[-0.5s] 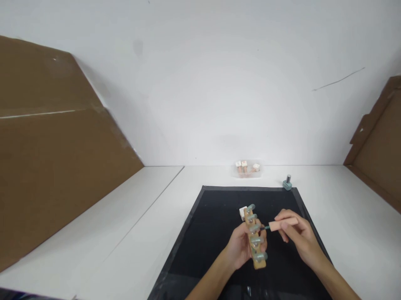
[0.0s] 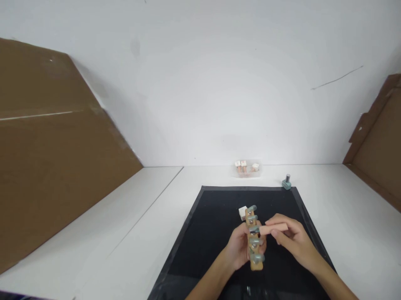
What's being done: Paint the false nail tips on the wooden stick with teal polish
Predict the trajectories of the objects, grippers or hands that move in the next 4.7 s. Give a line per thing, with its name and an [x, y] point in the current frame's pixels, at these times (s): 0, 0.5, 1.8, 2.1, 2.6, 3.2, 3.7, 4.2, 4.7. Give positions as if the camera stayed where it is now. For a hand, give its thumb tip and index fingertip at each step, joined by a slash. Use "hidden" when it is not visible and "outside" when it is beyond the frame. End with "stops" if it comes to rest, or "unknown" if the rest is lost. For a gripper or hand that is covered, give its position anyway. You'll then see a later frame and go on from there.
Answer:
wooden stick with false nail tips: [254, 238] [252, 239] [251, 241] [249, 241] [250, 239] [252, 241] [254, 242] [256, 247] [258, 245]
nail polish brush with pink cap: [272, 228] [274, 227] [277, 225] [280, 224] [280, 223] [280, 223] [280, 223] [279, 222] [275, 225]
left hand: [254, 228]/[256, 232] [253, 228]/[254, 234] [254, 226]/[251, 238] [252, 226]/[249, 238] [249, 230]/[249, 234] [251, 227]/[256, 231] [257, 220]/[263, 236] [259, 225]/[258, 233] [260, 220]/[263, 227]
right hand: [270, 229]/[264, 229] [271, 226]/[266, 225] [277, 224]/[270, 224] [280, 222]/[273, 222] [281, 221]/[274, 221] [282, 221]/[275, 220] [281, 220]/[274, 220] [279, 220]/[273, 220] [275, 225]/[268, 224]

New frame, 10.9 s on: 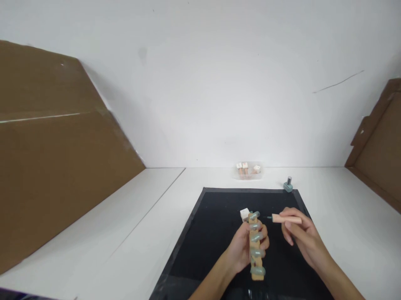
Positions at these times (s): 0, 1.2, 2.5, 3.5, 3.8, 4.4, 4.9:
wooden stick with false nail tips: [256, 245] [261, 247] [258, 246] [255, 244] [253, 244] [261, 255] [261, 253]
nail polish brush with pink cap: [284, 219] [278, 227] [279, 226] [278, 227] [280, 226] [284, 220] [282, 226]
left hand: [259, 224]/[257, 231] [264, 226]/[263, 235] [261, 226]/[259, 233] [258, 223]/[261, 232] [258, 224]/[259, 232] [263, 226]/[266, 237] [263, 222]/[262, 237]
right hand: [285, 220]/[280, 217] [275, 225]/[271, 226] [277, 226]/[273, 228] [275, 225]/[271, 228] [276, 225]/[274, 228] [283, 217]/[279, 219] [279, 223]/[276, 228]

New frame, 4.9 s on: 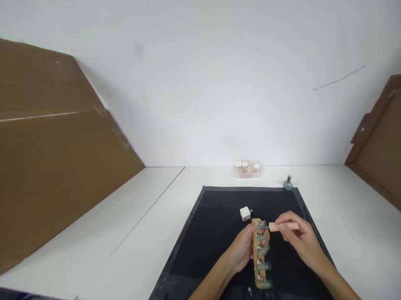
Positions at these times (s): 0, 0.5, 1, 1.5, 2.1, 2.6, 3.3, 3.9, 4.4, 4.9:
wooden stick with false nail tips: [259, 253] [260, 252] [258, 254] [259, 256] [262, 242] [259, 224] [269, 221] [265, 220] [262, 215] [276, 250]
nail polish brush with pink cap: [281, 226] [284, 222] [284, 223] [287, 220] [287, 213] [272, 216] [283, 204] [278, 207] [289, 199] [276, 204]
left hand: [262, 221]/[261, 236] [263, 222]/[263, 239] [260, 221]/[262, 223] [261, 222]/[258, 226] [256, 216]/[253, 217] [248, 214]/[245, 216] [258, 221]/[256, 226] [254, 218]/[252, 222] [249, 213]/[250, 219] [272, 235]/[267, 240]
right hand: [278, 222]/[275, 227] [279, 218]/[278, 225] [280, 217]/[280, 225] [285, 214]/[282, 219] [286, 209]/[281, 208] [272, 214]/[267, 212] [283, 206]/[279, 202] [276, 205]/[273, 205] [285, 197]/[283, 195] [276, 202]/[272, 203]

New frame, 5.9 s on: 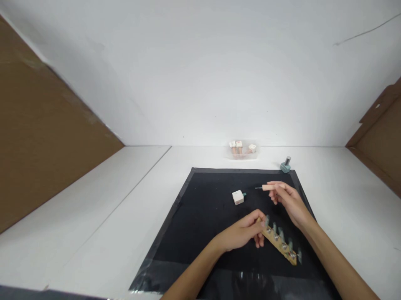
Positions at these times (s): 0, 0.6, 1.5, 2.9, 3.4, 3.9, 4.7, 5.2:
wooden stick with false nail tips: [278, 242] [281, 245] [279, 251] [281, 256] stops
nail polish brush with pink cap: [272, 187] [285, 210] [283, 211] [282, 213] [283, 213] [284, 215] [286, 212] [284, 218]
left hand: [270, 220]/[264, 227] [265, 219]/[262, 225] [267, 226]/[263, 230] [271, 232]/[266, 235] stops
right hand: [275, 184]/[267, 185] [288, 203]/[280, 209] [283, 198]/[281, 212] [279, 193]/[280, 221] [279, 193]/[282, 221] [279, 197]/[285, 221] [286, 195]/[283, 212] [283, 204]/[280, 215]

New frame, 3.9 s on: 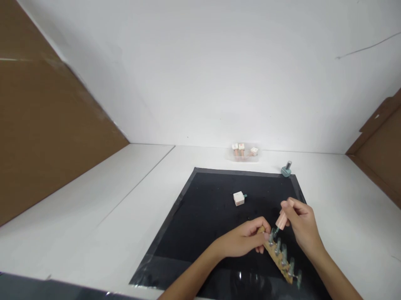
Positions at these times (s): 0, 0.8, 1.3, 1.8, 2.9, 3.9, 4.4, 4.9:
left hand: [274, 234]/[266, 237] [272, 233]/[266, 237] [272, 232]/[265, 235] [272, 231]/[265, 235] [272, 232]/[266, 235] [272, 230]/[264, 233] [269, 228]/[263, 231] [268, 226]/[262, 230]
right hand: [279, 200]/[284, 223] [286, 198]/[282, 215] [283, 206]/[280, 217] [288, 204]/[281, 214] [285, 204]/[278, 216] [284, 202]/[279, 213] [290, 211]/[283, 218] [292, 218]/[285, 222]

